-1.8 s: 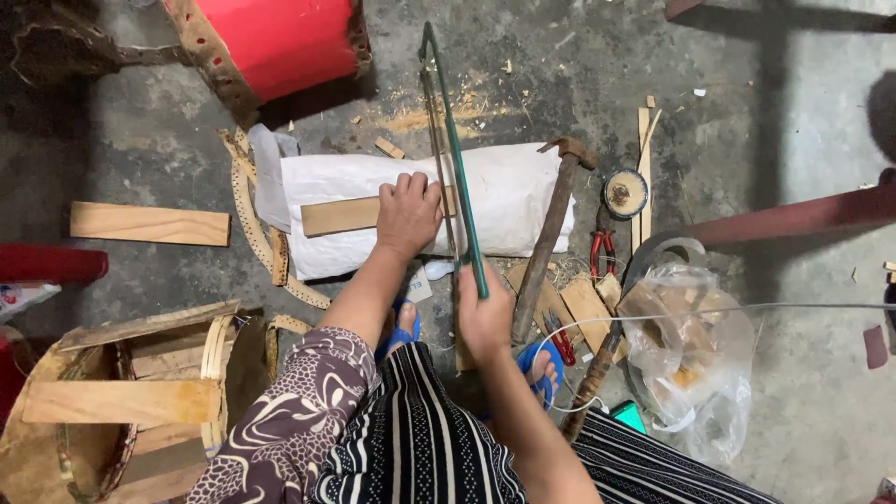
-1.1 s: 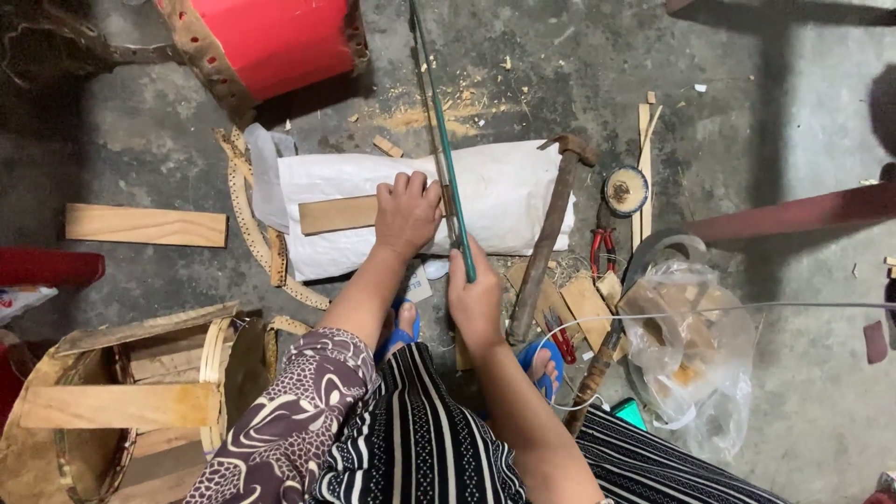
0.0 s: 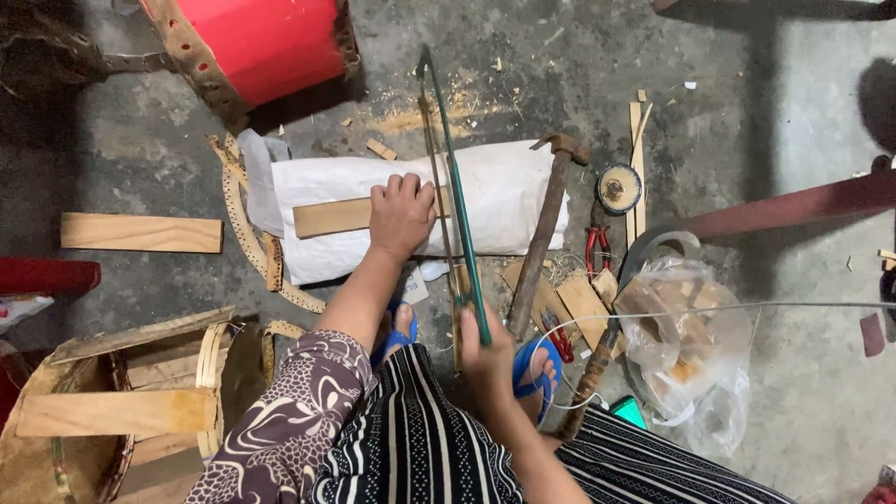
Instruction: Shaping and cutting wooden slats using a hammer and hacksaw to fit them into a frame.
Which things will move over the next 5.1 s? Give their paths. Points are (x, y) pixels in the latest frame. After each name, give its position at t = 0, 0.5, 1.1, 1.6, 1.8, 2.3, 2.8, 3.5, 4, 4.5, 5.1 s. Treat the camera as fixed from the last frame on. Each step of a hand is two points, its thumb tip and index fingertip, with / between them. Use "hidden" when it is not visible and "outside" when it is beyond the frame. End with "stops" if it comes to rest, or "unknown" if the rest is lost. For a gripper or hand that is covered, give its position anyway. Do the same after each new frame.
green hacksaw: (452, 193) (457, 216) (442, 153) (459, 209) (445, 144) (459, 216) (439, 202) (454, 199) (473, 214) (461, 223) (449, 180)
right hand: (461, 317)/(464, 301) (471, 350)/(469, 336) (454, 277)/(462, 258) (470, 337)/(474, 326) (451, 262)/(456, 247) (476, 348)/(474, 338) (446, 328)/(460, 301) (464, 328)/(467, 321) (493, 350)/(500, 328) (485, 349)/(485, 333) (460, 304)/(466, 287)

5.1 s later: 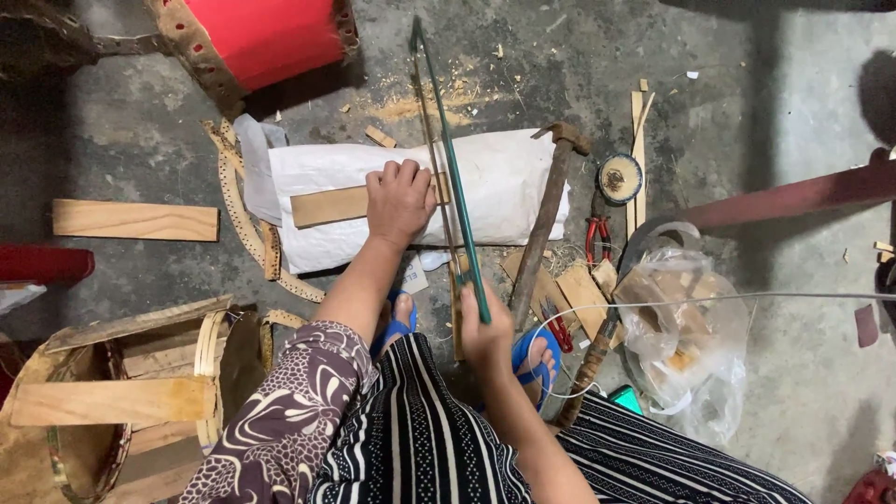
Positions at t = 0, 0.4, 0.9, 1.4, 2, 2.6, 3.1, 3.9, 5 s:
green hacksaw: (449, 168) (452, 189) (438, 145) (437, 169) (445, 174) (443, 188) (450, 194) (459, 175) (485, 199)
right hand: (460, 293)/(465, 276) (463, 317)/(473, 297) (451, 260)/(457, 236) (441, 296)/(452, 268) (446, 299)/(459, 268) (445, 318)/(458, 288) (439, 329)/(456, 297) (451, 303)/(463, 276) (469, 333)/(477, 303)

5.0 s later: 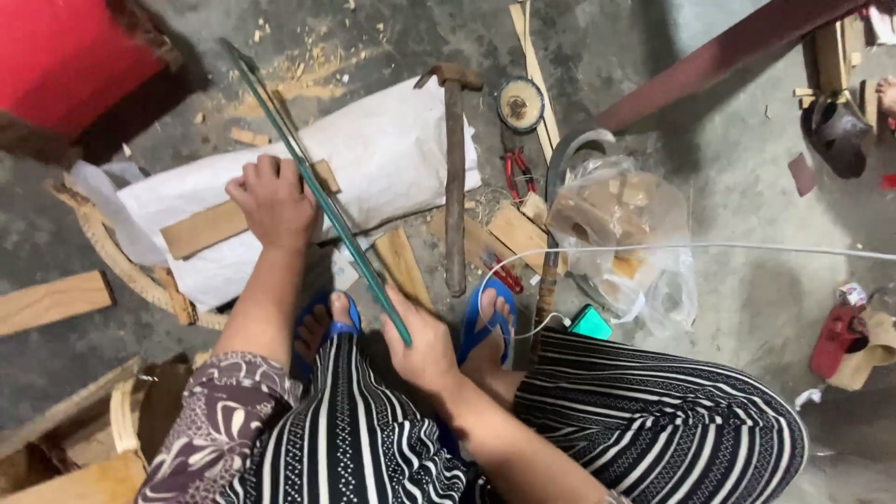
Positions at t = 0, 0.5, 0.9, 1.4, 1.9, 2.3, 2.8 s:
green hacksaw: (316, 189) (359, 78) (360, 87) (346, 88) (410, 81) stops
wooden slat: (249, 210) (246, 216) (233, 210) (234, 205) (308, 189) stops
left hand: (305, 181)/(294, 180) (306, 186)/(297, 181) (301, 184)/(299, 176) (297, 188)/(296, 178) (281, 228)/(257, 178) (278, 414)/(278, 422) (369, 472)/(356, 463)
right hand: (382, 319)/(381, 286) (408, 154)/(407, 171) (424, 154)/(411, 160) (396, 192)/(410, 207) (603, 319)/(605, 322) (529, 277)/(547, 266) (494, 275)/(496, 275)

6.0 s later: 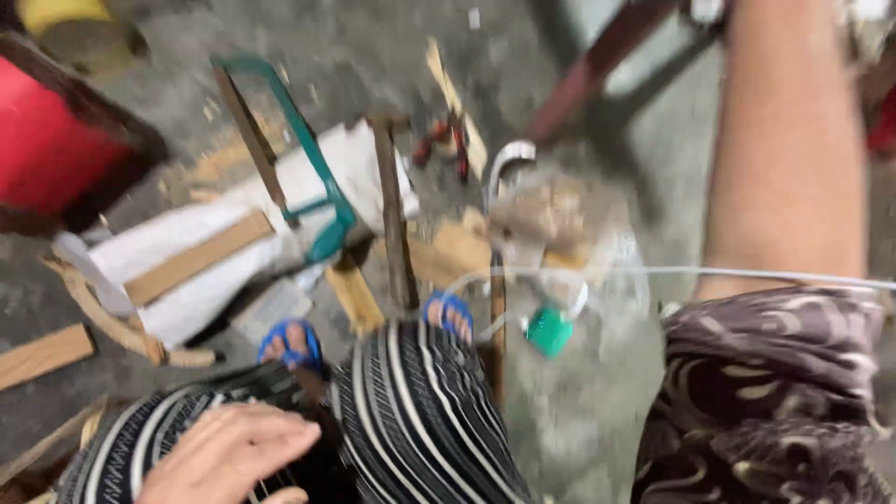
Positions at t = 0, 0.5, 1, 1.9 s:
clear plastic bag of wood pieces: (567, 245) (567, 245) (589, 243) (616, 184)
left hand: (305, 491)/(313, 441) (285, 488)/(294, 434) (322, 485)/(328, 429) (357, 491)/(359, 440)

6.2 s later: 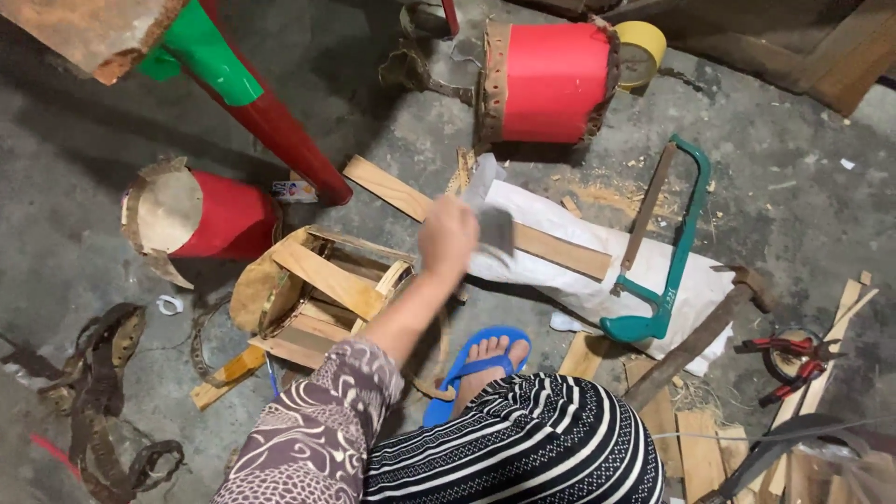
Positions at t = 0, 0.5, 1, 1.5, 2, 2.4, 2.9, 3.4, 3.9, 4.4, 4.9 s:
green hacksaw: (664, 238) (664, 238) (664, 238) (664, 238) (683, 229) (692, 228) (654, 284) (622, 301) (614, 301) (625, 260) (612, 292)
sandpaper sheet, maroon with printed back: (493, 232) (418, 203) (426, 209) stops
left hand: (468, 219)/(468, 222) (423, 225)/(425, 227) (390, 200)/(388, 194) (510, 266)/(512, 250) (591, 268)/(600, 250) (589, 256)/(590, 255) (593, 260)/(593, 256) (595, 264)/(597, 246) stops

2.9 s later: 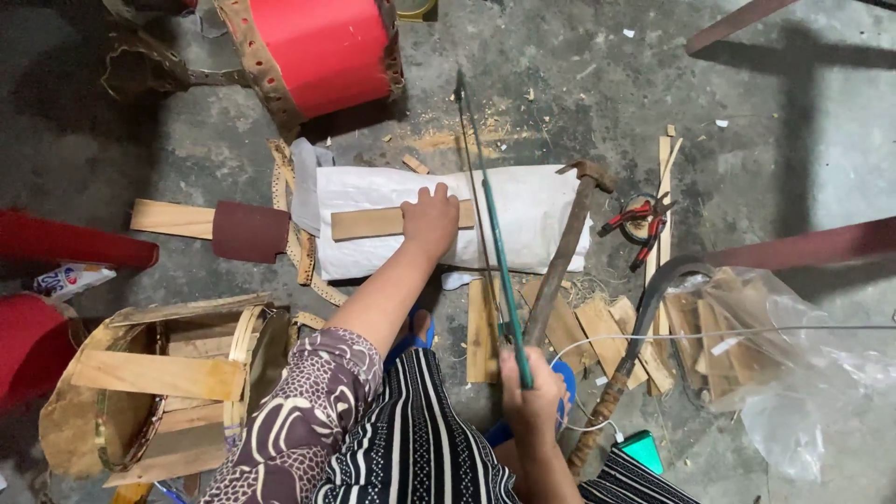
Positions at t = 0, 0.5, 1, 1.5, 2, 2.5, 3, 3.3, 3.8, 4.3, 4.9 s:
green hacksaw: (491, 231) (468, 263) (463, 263) (459, 216) (459, 255) (463, 272) (461, 248) (456, 202) (458, 241) (462, 232) (457, 170)
right hand: (507, 356)/(505, 367) (482, 395)/(486, 403) (468, 391)/(474, 401) (456, 334)/(466, 358) (455, 383)/(464, 394) (453, 409)/(464, 418) (458, 372)/(463, 386) (449, 320)/(459, 346) (450, 360)/(462, 380) (451, 352)/(459, 376) (448, 280)/(456, 303)

